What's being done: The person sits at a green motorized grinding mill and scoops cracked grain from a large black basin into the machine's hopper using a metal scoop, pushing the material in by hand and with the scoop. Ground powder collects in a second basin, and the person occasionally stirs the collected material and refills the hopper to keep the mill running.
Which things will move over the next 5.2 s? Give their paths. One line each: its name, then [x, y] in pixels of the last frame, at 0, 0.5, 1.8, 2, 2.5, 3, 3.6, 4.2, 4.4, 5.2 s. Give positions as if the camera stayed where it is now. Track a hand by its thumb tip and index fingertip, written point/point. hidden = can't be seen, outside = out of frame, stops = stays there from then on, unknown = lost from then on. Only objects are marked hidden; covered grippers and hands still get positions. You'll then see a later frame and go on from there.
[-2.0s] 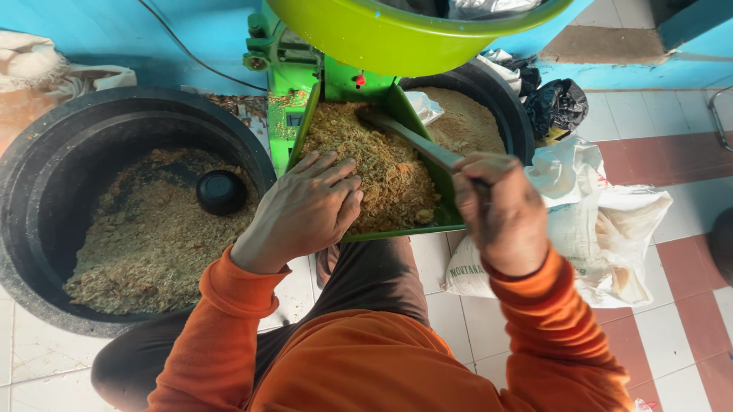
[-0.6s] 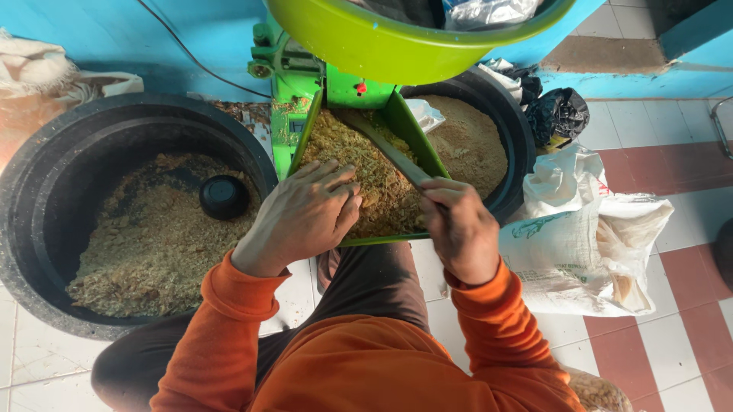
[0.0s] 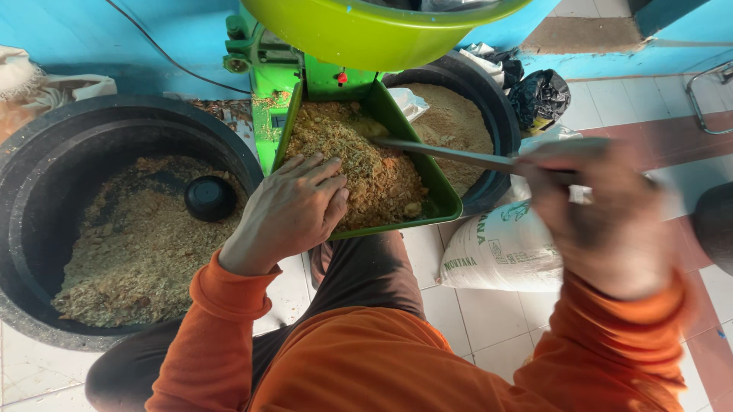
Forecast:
long wooden spatula: [470, 158] [423, 160] [447, 151] [424, 152] [393, 143] [391, 141] [511, 164] [435, 154] [423, 149] [414, 150]
left hand: [345, 194]/[341, 184] [345, 194]/[340, 184] [347, 196]/[347, 181] [346, 196]/[346, 182] [346, 196]/[344, 184] [345, 195]/[344, 184] [347, 198]/[344, 187] [342, 142]/[337, 131] [334, 153]/[326, 146] [323, 214]/[319, 191]
right hand: [521, 177]/[534, 164] [457, 186]/[473, 185] [501, 170]/[525, 159] [465, 185]/[485, 176] [413, 186]/[420, 177] [419, 175]/[428, 169] [570, 172]/[597, 160] [481, 187]/[507, 179] [460, 188]/[482, 184] [446, 185]/[462, 183]

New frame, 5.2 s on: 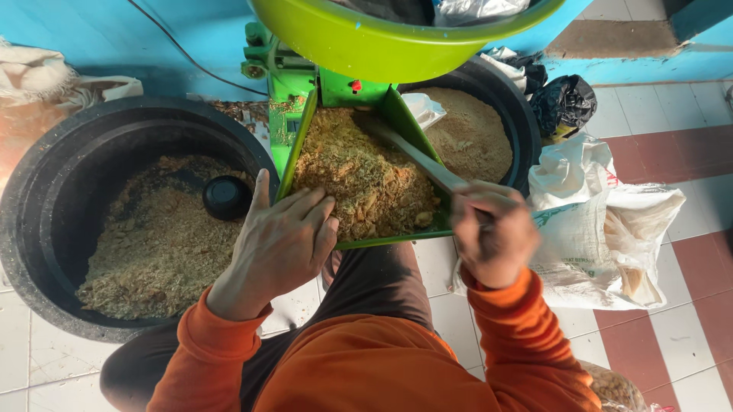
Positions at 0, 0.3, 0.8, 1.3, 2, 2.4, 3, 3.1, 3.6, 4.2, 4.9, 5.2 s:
long wooden spatula: [425, 161] [405, 153] [428, 159] [405, 153] [528, 172] [486, 177] [404, 158] [399, 155] [467, 184] [423, 156] [427, 169] [431, 171]
left hand: [332, 222]/[328, 199] [343, 196]/[334, 159] [339, 199]/[331, 186] [327, 191]/[341, 175] [390, 210]/[391, 181] [374, 198]/[367, 181] [361, 201]/[357, 181] [361, 202]/[357, 186] [363, 206]/[363, 187] [361, 203]/[356, 180] stops
right hand: [457, 198]/[473, 197] [436, 196]/[446, 191] [472, 197]/[485, 194] [434, 196]/[448, 194] [640, 193]/[664, 191] [576, 208]/[598, 201] [424, 203]/[435, 197] [423, 200]/[432, 192] [518, 213]/[529, 204] [460, 194]/[469, 187] [461, 207]/[475, 206] [463, 204]/[480, 205]

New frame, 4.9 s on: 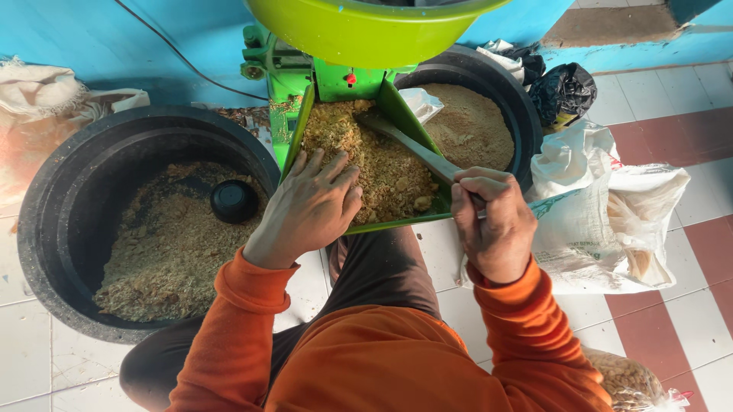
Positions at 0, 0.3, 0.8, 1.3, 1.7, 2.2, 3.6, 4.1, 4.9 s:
long wooden spatula: [421, 152] [426, 154] [396, 141] [447, 146] [418, 148] [400, 142] [384, 141] [420, 143] [428, 148]
right hand: [456, 188]/[470, 184] [458, 184]/[474, 183] [409, 180]/[420, 176] [490, 176]/[502, 167] [445, 183]/[458, 181] [415, 180]/[423, 172] [401, 185]/[410, 175] [462, 170]/[468, 162] [470, 176]/[479, 173]

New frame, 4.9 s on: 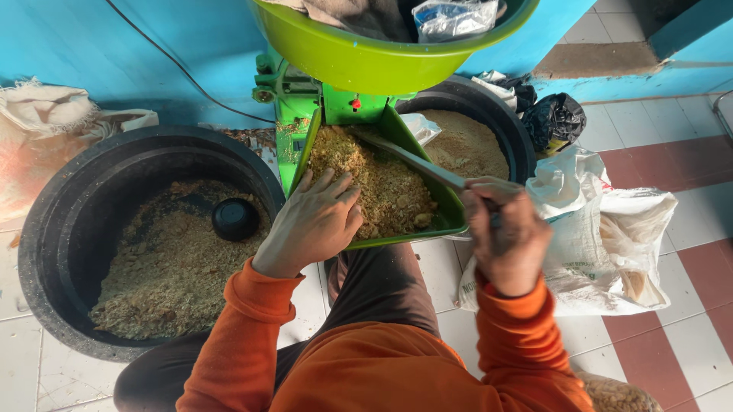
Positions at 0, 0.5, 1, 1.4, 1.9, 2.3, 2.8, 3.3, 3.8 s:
long wooden spatula: [428, 167] [390, 165] [386, 165] [506, 191] [460, 185] [413, 170] [401, 158] [444, 166] [392, 165]
right hand: [468, 194]/[477, 191] [422, 203]/[429, 198] [408, 200]/[415, 194] [586, 208]/[601, 201] [514, 207]/[526, 200] [440, 206]/[450, 201] [418, 196]/[425, 187] [502, 196]/[500, 187] [412, 198]/[424, 193]

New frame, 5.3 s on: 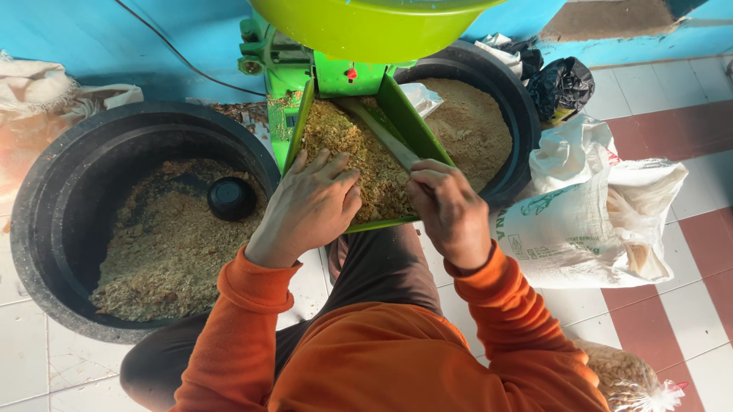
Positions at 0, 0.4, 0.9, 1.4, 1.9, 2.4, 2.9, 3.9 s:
long wooden spatula: [389, 141] [406, 141] [413, 139] [396, 140] [500, 158] [505, 177] [415, 148] [435, 151]
left hand: [357, 191]/[353, 177] [356, 191]/[353, 172] [354, 184]/[341, 179] [357, 184]/[342, 177] [362, 188]/[348, 177] [361, 190]/[349, 177] [361, 189]/[348, 176] [356, 163]/[337, 158]
right hand: [417, 186]/[426, 177] [426, 174]/[438, 168] [450, 176]/[458, 170] [426, 174]/[433, 172] [596, 181]/[600, 182] [588, 191]/[591, 185] [445, 183]/[455, 179] [496, 185]/[501, 179]

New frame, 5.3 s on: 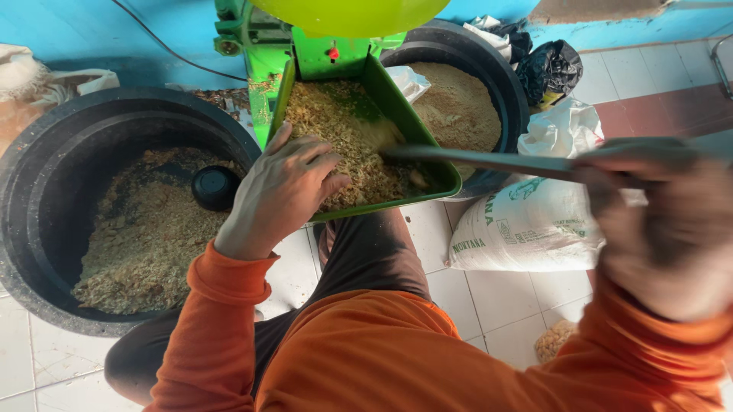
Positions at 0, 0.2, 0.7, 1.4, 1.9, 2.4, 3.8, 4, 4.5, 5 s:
long wooden spatula: [504, 162] [450, 148] [407, 143] [368, 126] [518, 178] [399, 129] [554, 166] [556, 182] [459, 148] [388, 122]
left hand: [346, 180]/[336, 164] [344, 177]/[332, 161] [341, 175]/[330, 155] [340, 175]/[330, 161] [340, 176]/[331, 159] [338, 175]/[330, 163] [353, 194]/[337, 167] [357, 204]/[361, 180] [345, 172]/[334, 156] [340, 170]/[319, 174]
right hand: [602, 189]/[598, 176] [499, 171]/[509, 163] [450, 177]/[457, 172] [395, 170]/[403, 161] [616, 195]/[624, 184] [433, 168]/[440, 162] [669, 168]/[677, 160] [661, 179]/[667, 172] [498, 176]/[523, 168] [408, 163]/[419, 155]

